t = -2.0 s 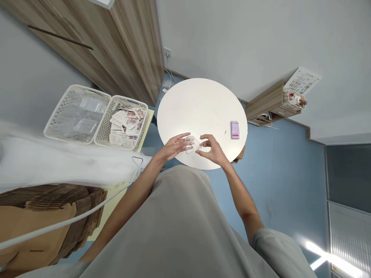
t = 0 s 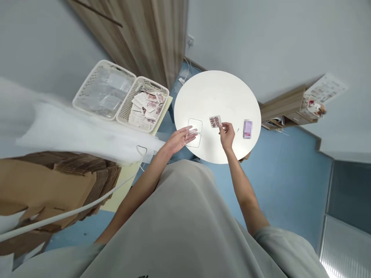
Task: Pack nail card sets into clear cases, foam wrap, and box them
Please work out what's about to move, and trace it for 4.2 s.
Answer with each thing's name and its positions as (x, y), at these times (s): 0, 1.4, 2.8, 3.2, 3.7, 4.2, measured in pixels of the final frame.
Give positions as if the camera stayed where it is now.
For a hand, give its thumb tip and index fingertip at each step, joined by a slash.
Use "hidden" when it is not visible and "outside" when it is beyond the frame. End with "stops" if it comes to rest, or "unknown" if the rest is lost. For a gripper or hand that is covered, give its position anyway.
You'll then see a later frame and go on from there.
clear plastic hinged case: (194, 133) (206, 132) (207, 133) (206, 132) (192, 134) (192, 136)
press-on nail card: (215, 122) (204, 139) (206, 135) (205, 134) (192, 134) (192, 136)
left hand: (190, 130)/(193, 127) (202, 130)/(205, 124) (202, 125)/(204, 122) (204, 135)/(200, 129) (190, 136)/(187, 134) (189, 137)/(184, 133)
right hand: (220, 124)/(221, 124) (215, 125)/(215, 127) (210, 138)/(208, 144) (209, 137)/(208, 143) (193, 137)/(195, 140) (193, 141)/(195, 141)

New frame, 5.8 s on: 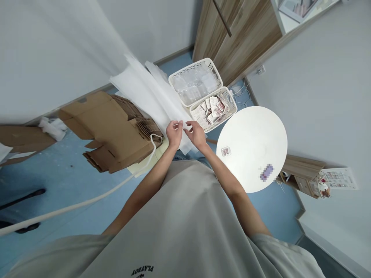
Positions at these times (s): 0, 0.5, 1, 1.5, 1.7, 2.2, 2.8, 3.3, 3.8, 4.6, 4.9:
white foam wrap sheet: (157, 99) (153, 103) (147, 99) (145, 99) (148, 99) (148, 100) (151, 102) (231, 141) (282, 179) (265, 165) (259, 164)
left hand: (182, 120)/(182, 123) (181, 119)/(168, 112) (176, 108)/(175, 110) (178, 112)/(181, 114) (182, 120)/(179, 113) (178, 127)/(180, 126) (194, 134)/(196, 135) (235, 150)/(236, 144) (256, 158)/(249, 155) (233, 150)/(232, 146) (218, 156)/(224, 152)
right hand: (185, 128)/(185, 123) (193, 118)/(192, 120) (179, 128)/(180, 126) (182, 126)/(188, 115) (192, 120)/(192, 120) (192, 123)/(191, 124) (202, 133)/(209, 128) (246, 157)/(247, 155) (264, 170)/(263, 166) (246, 164)/(244, 164) (246, 163)/(246, 164)

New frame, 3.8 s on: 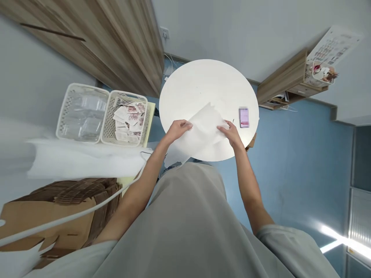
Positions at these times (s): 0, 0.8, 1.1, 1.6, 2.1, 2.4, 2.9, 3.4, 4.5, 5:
clear plastic hinged case: hidden (190, 135) (187, 141) (207, 137) (208, 137) (206, 137) hidden hidden hidden hidden
press-on nail card: hidden (190, 135) (187, 142) (207, 138) (208, 139) (206, 138) hidden hidden hidden hidden
white foam wrap sheet: (198, 135) (203, 127) (205, 129) (210, 131) (212, 129) (207, 126) (204, 128) (204, 129) (204, 127) (204, 126)
left hand: (195, 126)/(191, 128) (190, 132)/(188, 128) (184, 148)/(188, 139) (205, 143)/(204, 133) (206, 144)/(207, 135) (204, 138)/(202, 133) (199, 138)/(199, 138) (198, 138)/(197, 137) (201, 145)/(205, 135) (204, 138)/(203, 137)
right hand: (217, 127)/(220, 122) (216, 130)/(215, 131) (218, 127)/(219, 129) (223, 139)/(223, 139) (219, 140)/(218, 141) (208, 141)/(208, 143) (204, 140)/(204, 142) (209, 137)/(210, 139) (211, 134)/(211, 136) (212, 137)/(209, 136)

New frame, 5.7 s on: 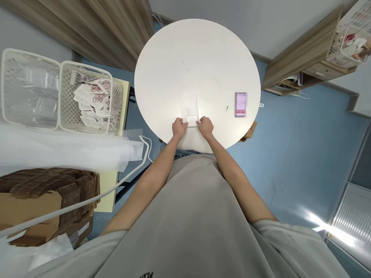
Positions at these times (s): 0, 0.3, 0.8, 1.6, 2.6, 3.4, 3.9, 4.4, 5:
white foam wrap sheet: (191, 113) (191, 112) (194, 126) (192, 120) (192, 130) (191, 128) (191, 128) (161, 119) (159, 118)
left hand: (187, 123)/(184, 121) (189, 121)/(192, 115) (190, 142)/(193, 131) (190, 126)/(186, 122) (190, 134)/(189, 130) (187, 131)/(182, 129) (186, 130)/(185, 128) (156, 121)/(156, 119) (149, 134)/(149, 130)
right hand: (198, 121)/(199, 120) (195, 121)/(192, 119) (197, 142)/(194, 133) (199, 123)/(200, 119) (196, 134)/(195, 130) (196, 131)/(198, 128) (193, 132)/(196, 130) (164, 123)/(167, 122) (166, 129)/(169, 128)

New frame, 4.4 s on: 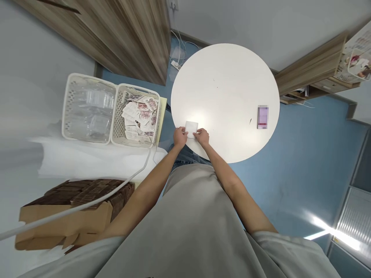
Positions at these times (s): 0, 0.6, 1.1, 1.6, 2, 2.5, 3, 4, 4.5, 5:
brown cardboard mailer box: (64, 224) (64, 224) (64, 224) (80, 207) (85, 204) (87, 204) (50, 230) (225, 129) (222, 128) (220, 126)
left hand: (187, 132)/(186, 130) (186, 145)/(184, 141) (156, 183)/(152, 178) (117, 209)/(111, 206) (105, 213)/(112, 207) (112, 213)/(119, 207) outside (224, 148)/(236, 143) (215, 147)/(219, 137) (211, 145)/(212, 137)
right hand: (194, 133)/(197, 132) (200, 140)/(201, 139) (186, 160)/(186, 159) (149, 193)/(152, 188) (124, 216)/(119, 210) (131, 207)/(127, 203) (103, 227)/(111, 218) (252, 140)/(247, 141) (245, 140)/(245, 137) (228, 129)/(236, 117)

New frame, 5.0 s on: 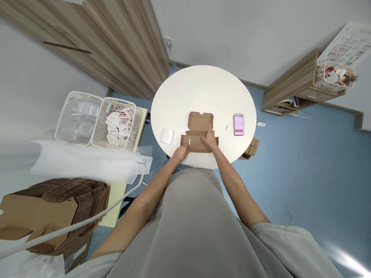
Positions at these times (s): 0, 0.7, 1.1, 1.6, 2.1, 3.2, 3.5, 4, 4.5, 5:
left hand: (188, 152)/(190, 144) (186, 147)/(188, 139) (186, 145)/(189, 142) (182, 145)/(182, 144) (187, 145)/(187, 144) (187, 144)/(187, 144) (187, 145)/(188, 144) (188, 146)/(187, 146) (186, 144)/(183, 146) (170, 139)/(160, 136)
right hand: (203, 136)/(212, 125) (197, 156)/(206, 134) (199, 151)/(206, 134) (199, 150)/(205, 134) (198, 154)/(205, 134) (216, 148)/(215, 149) (209, 145)/(209, 146) (208, 145)/(209, 147) (207, 145)/(211, 148) (214, 151)/(214, 156)

